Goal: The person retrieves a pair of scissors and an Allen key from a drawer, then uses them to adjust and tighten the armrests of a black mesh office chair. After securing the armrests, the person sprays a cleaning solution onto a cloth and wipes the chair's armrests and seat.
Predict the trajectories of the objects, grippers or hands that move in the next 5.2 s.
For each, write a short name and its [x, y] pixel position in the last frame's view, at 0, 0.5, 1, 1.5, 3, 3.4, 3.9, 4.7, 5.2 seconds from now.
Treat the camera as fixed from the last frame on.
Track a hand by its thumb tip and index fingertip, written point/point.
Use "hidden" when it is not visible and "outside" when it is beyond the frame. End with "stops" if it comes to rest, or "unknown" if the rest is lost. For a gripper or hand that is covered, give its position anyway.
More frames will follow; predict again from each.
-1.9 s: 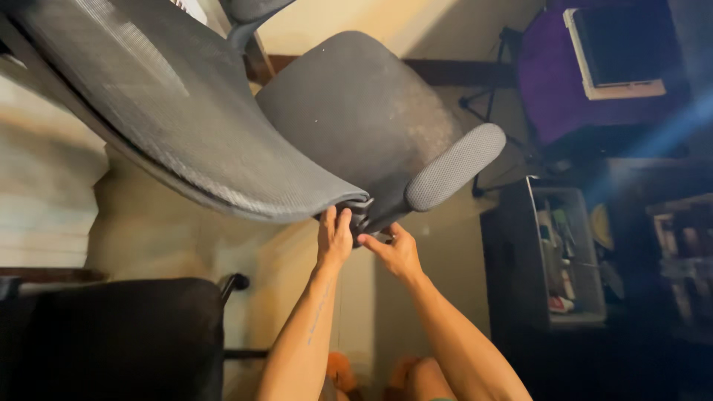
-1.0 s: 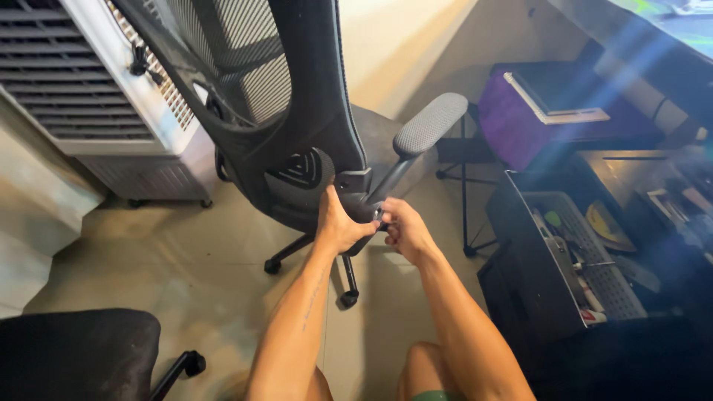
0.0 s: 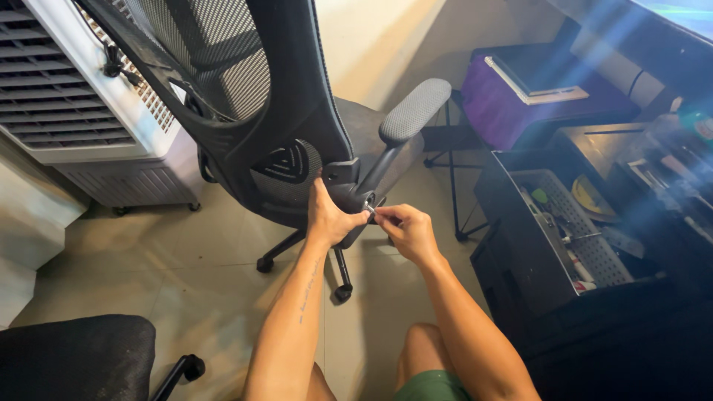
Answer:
right hand: [379, 219]/[379, 209] [378, 216]/[376, 209] [377, 209]/[376, 206] [383, 235]/[374, 209] [387, 221]/[386, 214] [390, 218]/[389, 208] [392, 219]/[391, 212] [384, 227]/[385, 213] [382, 231]/[386, 209]

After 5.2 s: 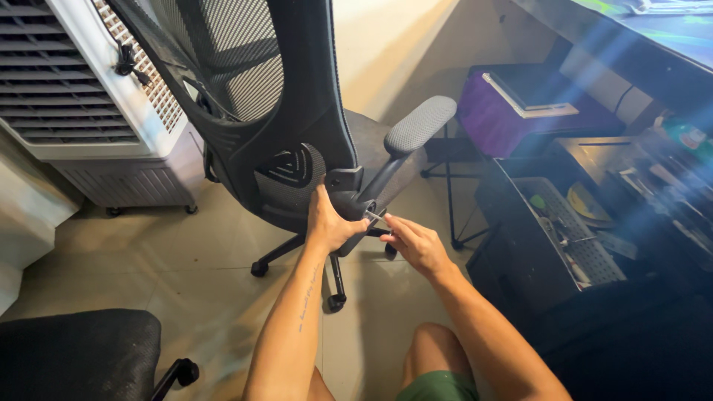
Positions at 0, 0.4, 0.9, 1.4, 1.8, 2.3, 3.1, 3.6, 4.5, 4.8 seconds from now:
right hand: [383, 238]/[388, 215] [397, 213]/[386, 228] [387, 234]/[395, 215] [388, 226]/[382, 243] [389, 225]/[381, 213] [387, 224]/[373, 222] [378, 226]/[371, 218] [371, 238]/[384, 228] [382, 227]/[381, 222] [384, 229]/[381, 223]

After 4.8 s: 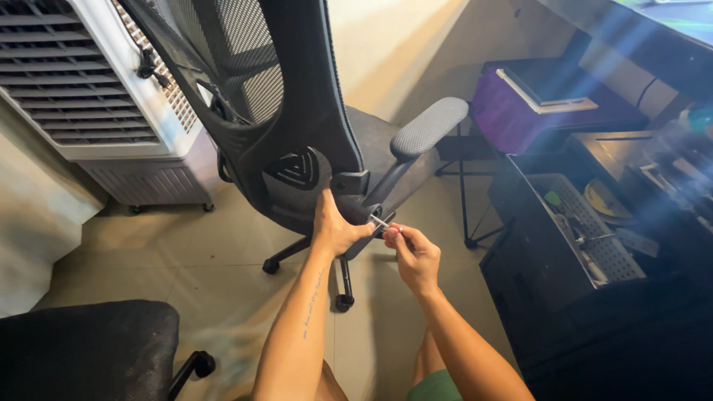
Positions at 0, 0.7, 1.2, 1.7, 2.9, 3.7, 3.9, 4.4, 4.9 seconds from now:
silver Allen key: [382, 223] [380, 223] [377, 219] [377, 216] [377, 219] [378, 226] [375, 224] [390, 209] [400, 205]
left hand: [372, 226]/[329, 178] [372, 226]/[330, 176] [371, 229]/[331, 176] [373, 232]/[331, 177] [367, 214]/[335, 178] [364, 210]/[333, 180] [365, 211]/[334, 180] [371, 196]/[345, 174] [381, 207]/[358, 173]
right hand: [395, 231]/[392, 225] [388, 231]/[387, 218] [381, 227]/[380, 216] [379, 224]/[378, 216] [361, 238]/[387, 215] [362, 231]/[382, 224] [364, 232]/[377, 230] [377, 218]/[392, 205] [389, 212]/[406, 196]

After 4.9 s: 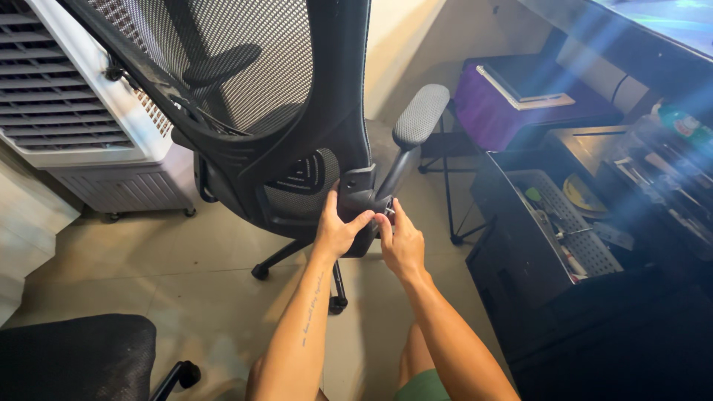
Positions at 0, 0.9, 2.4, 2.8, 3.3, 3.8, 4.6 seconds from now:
silver Allen key: [390, 209] [390, 218] [419, 199] [415, 200] [409, 211] [416, 216] [402, 222]
left hand: [372, 213]/[345, 178] [370, 206]/[344, 186] [405, 208]/[373, 182] [399, 209]/[370, 184] [385, 208]/[362, 187] [380, 209]/[359, 191] [372, 213]/[352, 193]
right hand: [380, 217]/[396, 199] [381, 219]/[392, 208] [419, 197]/[414, 197] [415, 198]/[409, 199] [410, 218]/[409, 207] [415, 224]/[415, 215] [413, 226]/[416, 225]

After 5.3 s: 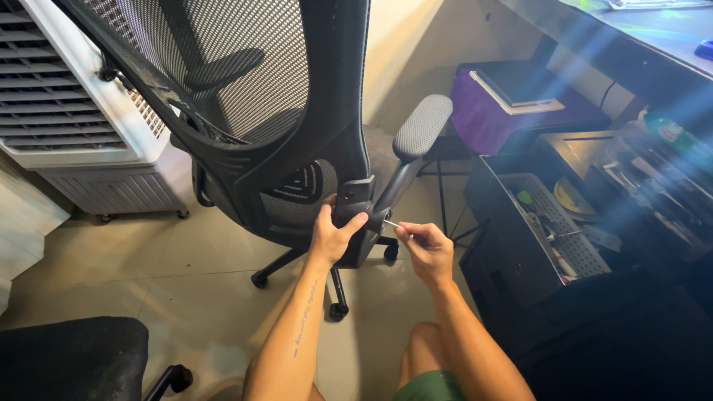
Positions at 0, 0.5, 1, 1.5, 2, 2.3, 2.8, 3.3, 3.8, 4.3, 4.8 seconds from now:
black mesh office chair: [297, 145] [294, 146] [294, 148] [302, 142] [284, 144] [263, 113] [237, 32] [265, 7] outside [418, 68] [392, 120]
silver Allen key: [396, 226] [389, 219] [419, 211] [420, 205] [433, 185] [469, 96] outside outside [564, 25] outside outside
left hand: [364, 217]/[345, 196] [363, 217]/[344, 195] [364, 216]/[344, 195] [372, 206]/[350, 189] [373, 219]/[335, 206] [312, 181]/[303, 192] outside outside unknown
right hand: [401, 231]/[404, 228] [391, 215]/[403, 226] [424, 214]/[418, 208] [428, 209]/[422, 200] [438, 193]/[435, 186] [476, 117]/[458, 107] outside outside [538, 48]/[525, 45] outside outside

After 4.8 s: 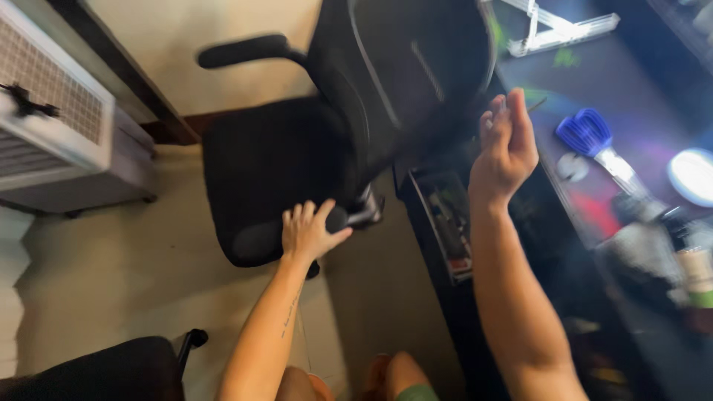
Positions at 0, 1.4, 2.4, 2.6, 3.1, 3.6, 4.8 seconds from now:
black mesh office chair: [334, 156] [416, 160] stops
silver Allen key: [533, 107] [514, 234] [609, 209] stops
blue-handled scissors: [602, 150] [602, 150] [614, 153] [635, 139] outside [447, 178] [415, 239]
left hand: [347, 233]/[330, 202] [463, 264]/[465, 253] [589, 197]/[602, 162] [591, 197]/[598, 148] [529, 197]/[525, 156] [394, 250]/[395, 243] [347, 245]/[345, 233]
right hand: [503, 117]/[514, 94] [514, 242]/[521, 236] [630, 212]/[633, 210] [643, 207]/[655, 193] [652, 173]/[645, 170] [414, 231]/[420, 216] [378, 265]/[383, 255]

